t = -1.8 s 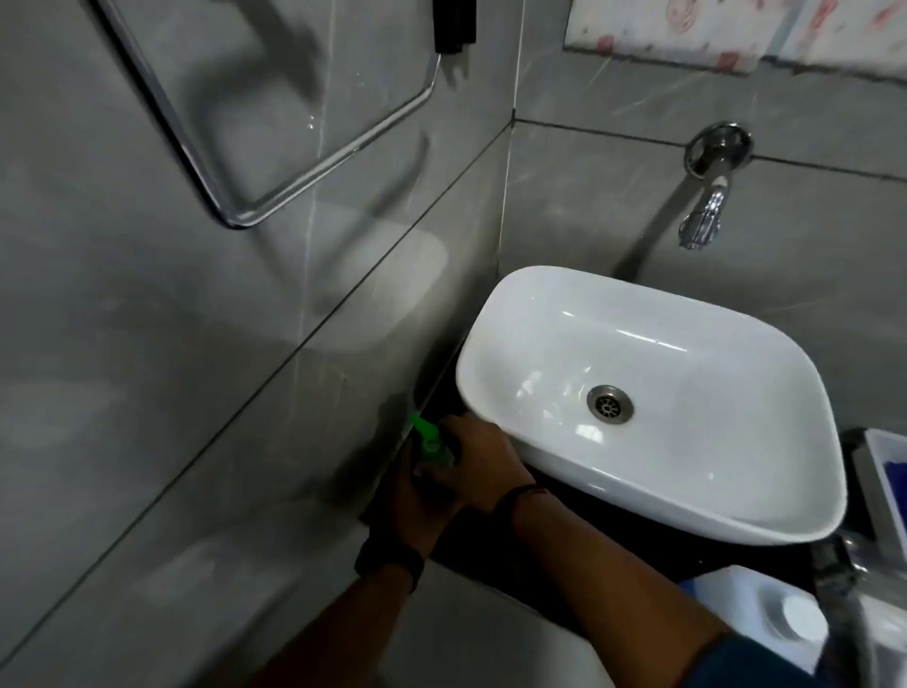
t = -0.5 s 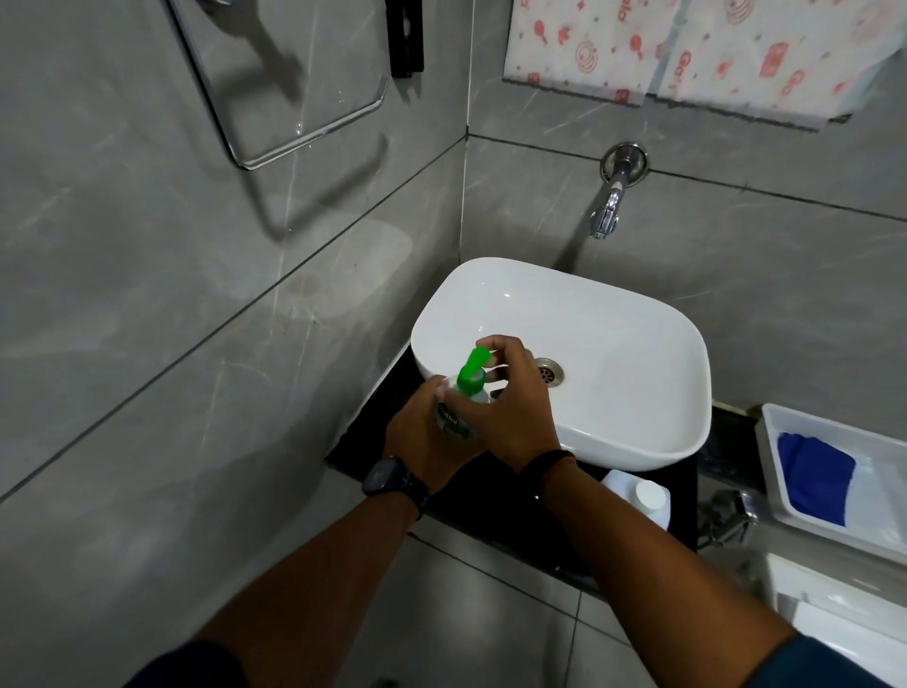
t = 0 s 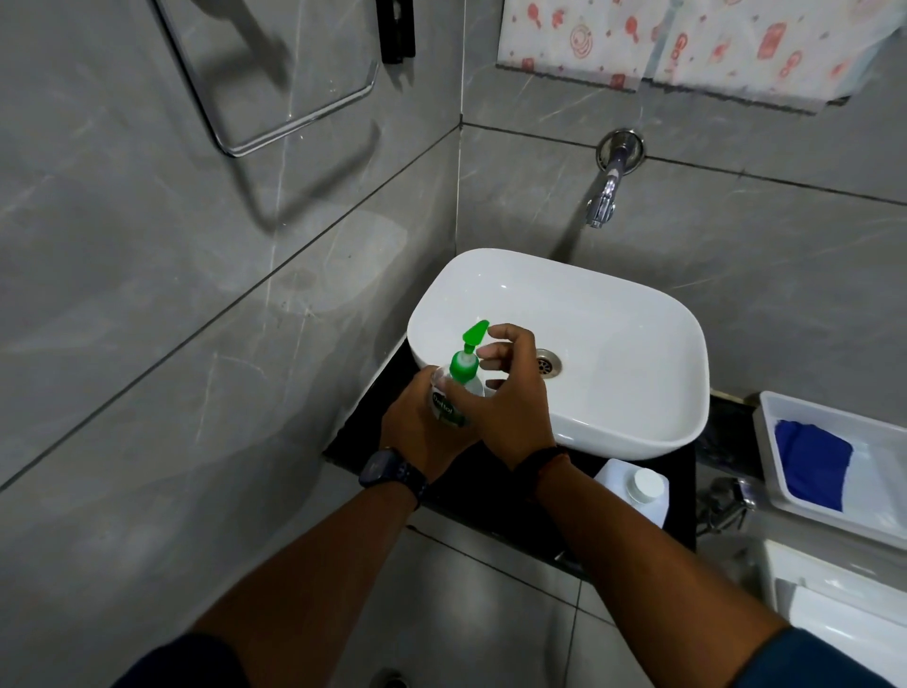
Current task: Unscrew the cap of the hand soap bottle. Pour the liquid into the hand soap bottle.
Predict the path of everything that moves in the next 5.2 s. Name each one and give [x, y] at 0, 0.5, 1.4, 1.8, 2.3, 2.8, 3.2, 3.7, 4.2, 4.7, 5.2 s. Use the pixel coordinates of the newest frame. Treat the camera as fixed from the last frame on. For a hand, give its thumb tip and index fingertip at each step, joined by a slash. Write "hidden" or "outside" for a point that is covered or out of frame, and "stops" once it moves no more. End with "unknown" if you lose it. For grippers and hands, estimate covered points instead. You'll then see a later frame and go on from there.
clear hand soap bottle: [455, 399] [458, 397] [411, 419] [406, 424] [406, 424] [406, 424] [406, 424] [406, 424] [406, 424] [406, 424] [403, 417]
green pump head: [468, 355] [485, 317] [474, 453] [476, 455] [481, 456] stops
refill bottle of blue soap: [631, 495] [631, 495] [631, 495] [631, 495] [631, 495] [633, 515] [632, 508] [629, 504] [620, 502] [621, 501] [609, 492]
white screw cap: [646, 485] [646, 485] [646, 485] [646, 485] [646, 485] [642, 482] [653, 482] [649, 460] [530, 496] stops
left hand: [483, 404]/[452, 380] [480, 414]/[450, 384] [442, 437]/[413, 400] [445, 438]/[385, 384] [606, 442]/[586, 410] [651, 499]/[657, 470] [671, 511]/[614, 467] [663, 472]/[642, 442] [540, 503]/[526, 494] [494, 466]/[456, 469] [434, 441]/[397, 399]
right hand: [443, 379]/[487, 333] [469, 331]/[488, 312] [492, 463]/[484, 446] [482, 454]/[483, 425] [676, 473]/[687, 428] [614, 531]/[635, 464] [617, 528]/[636, 471] [616, 527]/[635, 468] [615, 530]/[636, 463] [614, 530]/[635, 463] [599, 517]/[625, 465]

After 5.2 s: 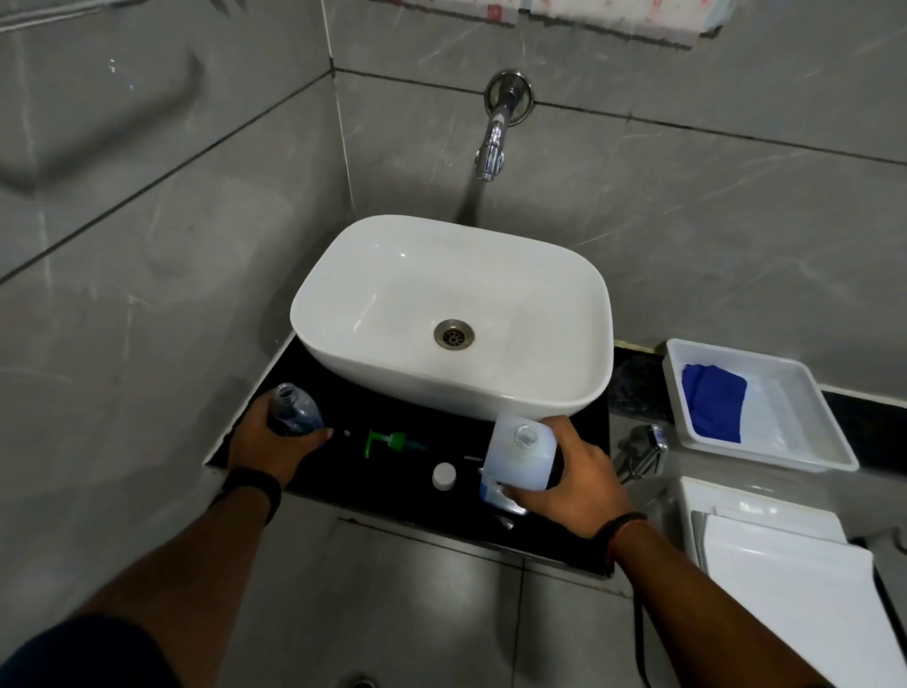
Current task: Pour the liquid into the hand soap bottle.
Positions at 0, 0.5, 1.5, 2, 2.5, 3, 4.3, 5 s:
clear hand soap bottle: [295, 411] [326, 332] [564, 137] [580, 120] [570, 121] [566, 106] [566, 90] [575, 73]
refill bottle of blue soap: [516, 462] [531, 330] [766, 31] outside outside outside outside outside
left hand: [332, 434]/[285, 392] [377, 351]/[320, 304] [648, 189]/[547, 38] [667, 186]/[570, 43] [663, 177]/[543, 26] [660, 161]/[533, 19] [667, 145]/outside [676, 129]/outside
right hand: [504, 491]/[529, 432] [504, 333]/[558, 281] [777, 112]/outside [822, 75]/outside [840, 56]/outside [849, 29]/outside [849, 14]/outside outside

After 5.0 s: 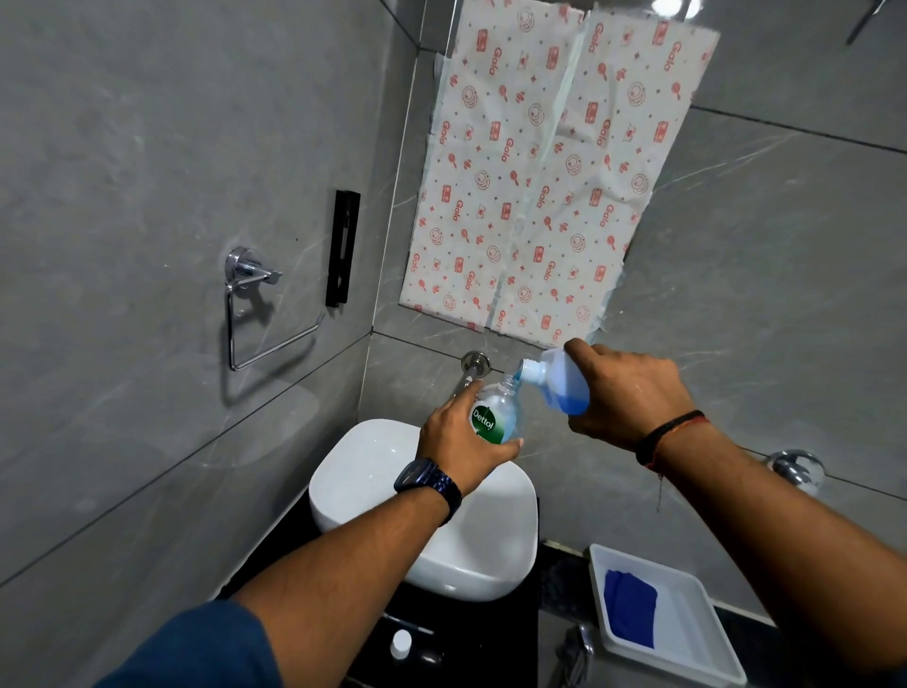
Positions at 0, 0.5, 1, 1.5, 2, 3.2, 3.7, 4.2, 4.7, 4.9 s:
right hand: [571, 412]/[570, 351] [573, 412]/[573, 350] [577, 411]/[576, 350] [581, 410]/[580, 350] [585, 410]/[584, 350] stops

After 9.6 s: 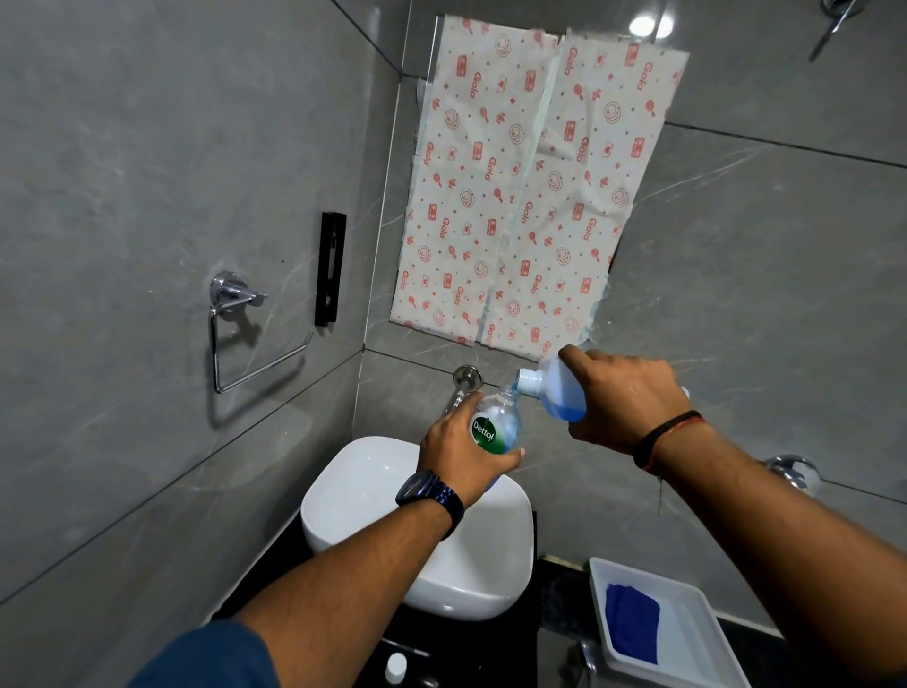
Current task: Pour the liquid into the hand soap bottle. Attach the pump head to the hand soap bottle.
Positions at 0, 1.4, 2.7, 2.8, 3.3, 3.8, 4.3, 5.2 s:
clear hand soap bottle: [495, 424] [298, 590] [286, 602] [291, 595] [344, 534] [364, 495] [367, 495] [360, 492]
green pump head: hidden [357, 627] [338, 575] [345, 526] [384, 427] [377, 446] stops
refill bottle of blue soap: [560, 389] [464, 642] [465, 651] stops
left hand: [525, 451]/[484, 395] [327, 607]/[293, 576] [315, 619]/[289, 575] [319, 613]/[290, 571] [370, 549]/[341, 504] [391, 514]/[359, 465] [396, 510]/[367, 463] [386, 509]/[357, 454]
right hand: [569, 420]/[564, 358] [456, 671]/[471, 609] [340, 578]/[344, 564] [341, 535]/[346, 524] [371, 435]/[385, 420] [366, 464]/[374, 448] [368, 461]/[386, 433] [364, 466]/[389, 423]

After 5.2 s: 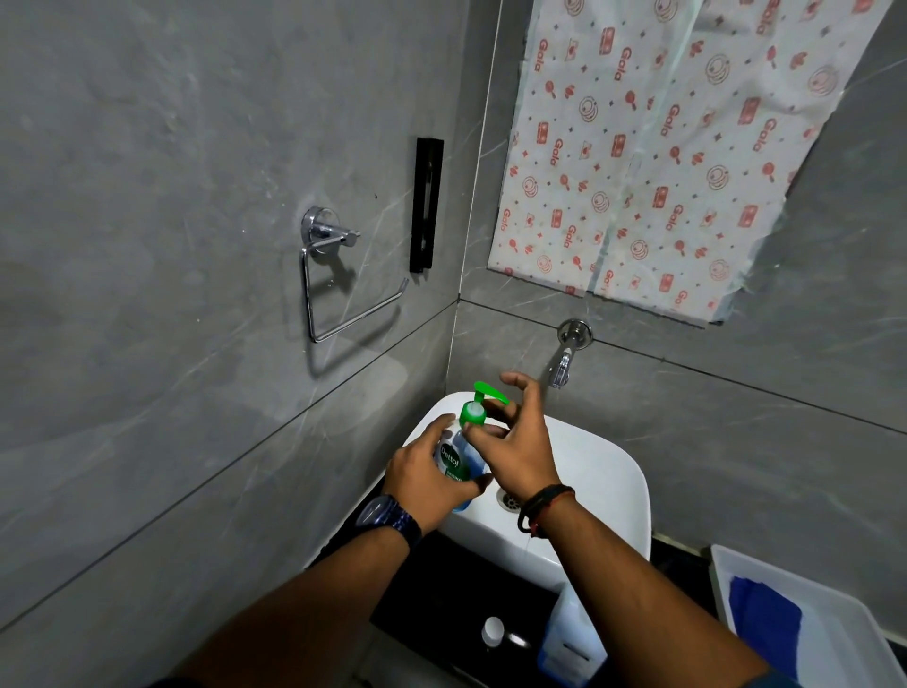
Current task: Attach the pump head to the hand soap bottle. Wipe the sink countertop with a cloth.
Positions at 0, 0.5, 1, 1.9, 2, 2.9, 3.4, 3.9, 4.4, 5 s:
clear hand soap bottle: [461, 457] [463, 456] [461, 452] [454, 450] [451, 451] [371, 529] stops
green pump head: [478, 406] [479, 406] [474, 401] [466, 398] [462, 399] [373, 495] stops
refill bottle of blue soap: [571, 643] [571, 643] [571, 643] [571, 643] [571, 643] [571, 643] [571, 643] [571, 643] [578, 631] [597, 615]
white screw cap: [493, 631] [493, 631] [493, 631] [493, 631] [493, 631] [493, 631] [493, 631] [493, 631] [498, 639] [588, 532]
left hand: [492, 481]/[458, 415] [494, 479]/[461, 415] [496, 473]/[462, 413] [479, 470]/[450, 409] [475, 471]/[449, 411] [398, 544]/[372, 508] [394, 528]/[347, 489] [490, 602]/[475, 573] [504, 639]/[498, 624] [598, 542]/[594, 521]
right hand: [467, 431]/[495, 384] [462, 425]/[503, 382] [463, 420]/[499, 373] [448, 424]/[483, 387] [444, 423]/[479, 392] [395, 570]/[412, 536] [407, 556]/[420, 528] [598, 553]/[614, 548] [558, 656]/[588, 602] [575, 637]/[609, 582]

